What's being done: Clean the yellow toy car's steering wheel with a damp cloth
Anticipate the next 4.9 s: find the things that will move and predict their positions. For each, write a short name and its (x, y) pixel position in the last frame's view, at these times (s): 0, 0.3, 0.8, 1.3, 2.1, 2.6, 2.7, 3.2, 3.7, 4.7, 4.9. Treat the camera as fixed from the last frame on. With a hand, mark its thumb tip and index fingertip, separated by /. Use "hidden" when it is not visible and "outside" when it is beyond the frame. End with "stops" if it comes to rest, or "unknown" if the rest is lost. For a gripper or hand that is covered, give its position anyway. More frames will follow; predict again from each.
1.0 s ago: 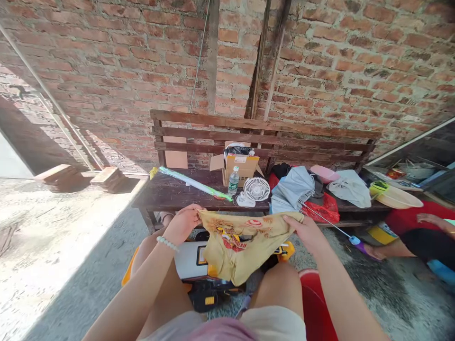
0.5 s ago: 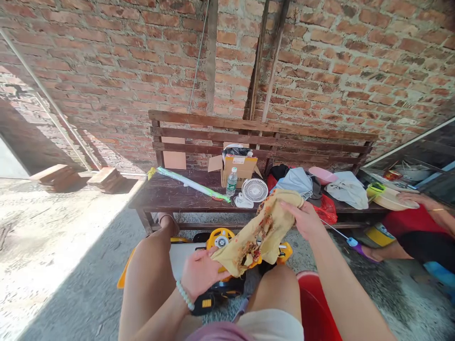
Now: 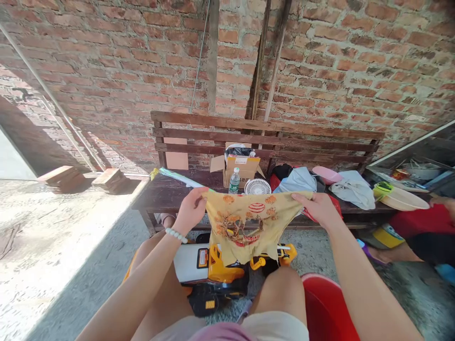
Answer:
yellow printed cloth: (247, 224) (246, 213) (248, 201) (242, 256) (239, 251) (238, 249) (238, 246) (230, 247) (230, 245) (231, 244) (239, 240)
left hand: (206, 199)/(207, 192) (198, 200)/(201, 192) (203, 174)/(206, 172) (202, 259)/(200, 258) (218, 253)/(212, 255) (218, 247)/(214, 248) unknown
right hand: (290, 195)/(293, 201) (296, 192)/(297, 197) (299, 166)/(306, 173) (294, 258)/(300, 268) unknown

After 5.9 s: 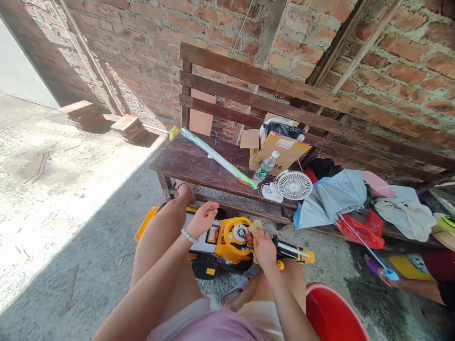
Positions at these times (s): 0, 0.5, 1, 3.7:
yellow printed cloth: (255, 235) (235, 221) (251, 215) (254, 217)
left hand: (217, 211)/(218, 209) (214, 214)/(213, 212) (221, 215)/(220, 212) (221, 224)/(223, 219)
right hand: (254, 237)/(252, 229) (233, 216)/(234, 215) (243, 221)/(244, 218) (254, 232)/(254, 220)

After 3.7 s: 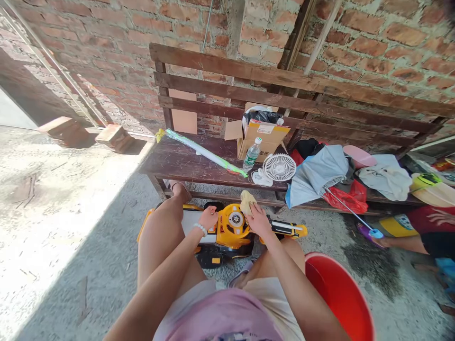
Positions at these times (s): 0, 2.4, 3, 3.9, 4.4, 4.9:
yellow printed cloth: (247, 204) (271, 226) (265, 219) (301, 225) (260, 214) (288, 223)
right hand: (249, 217)/(248, 207) (280, 238)/(273, 228) (267, 222)/(264, 213) (304, 220)/(299, 220) (265, 216)/(269, 217) (286, 223)/(284, 221)

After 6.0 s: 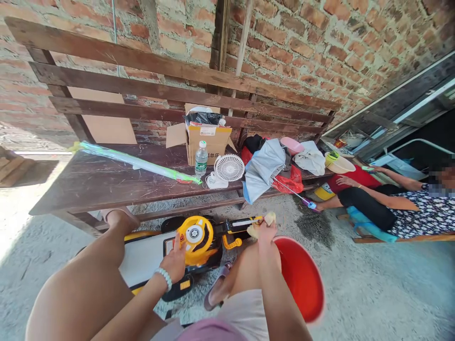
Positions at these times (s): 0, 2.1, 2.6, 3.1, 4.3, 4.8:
yellow printed cloth: (262, 224) (234, 249) (235, 240) (216, 278) (227, 232) (221, 232)
right hand: (256, 217)/(259, 211) (235, 236)/(237, 235) (237, 223)/(238, 228) (211, 260)/(209, 253) (216, 237)/(220, 226) (222, 245)/(219, 229)

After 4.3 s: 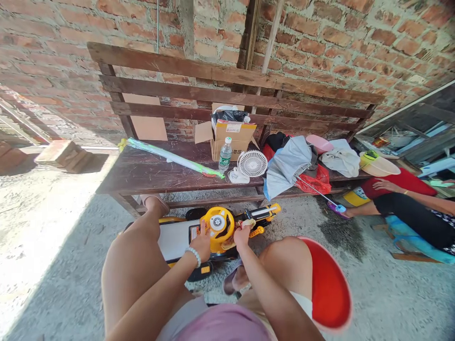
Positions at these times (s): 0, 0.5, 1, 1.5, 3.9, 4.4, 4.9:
yellow printed cloth: (246, 225) (240, 225) (225, 249) (232, 251) (227, 253) (233, 247) (227, 263)
right hand: (236, 229)/(239, 219) (242, 237)/(239, 222) (222, 251)/(215, 241) (235, 236)/(235, 227) (238, 239)/(237, 236) (238, 229)/(236, 235) (226, 242)/(225, 245)

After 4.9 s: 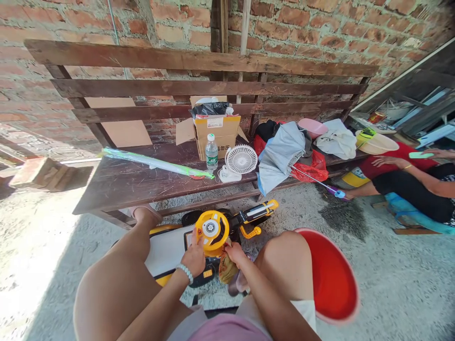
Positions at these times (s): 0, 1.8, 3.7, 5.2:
yellow printed cloth: (227, 267) hidden (270, 220) (228, 216)
left hand: (201, 254)/(204, 237) (201, 253)/(203, 234) (200, 251)/(208, 229) (208, 255)/(212, 231)

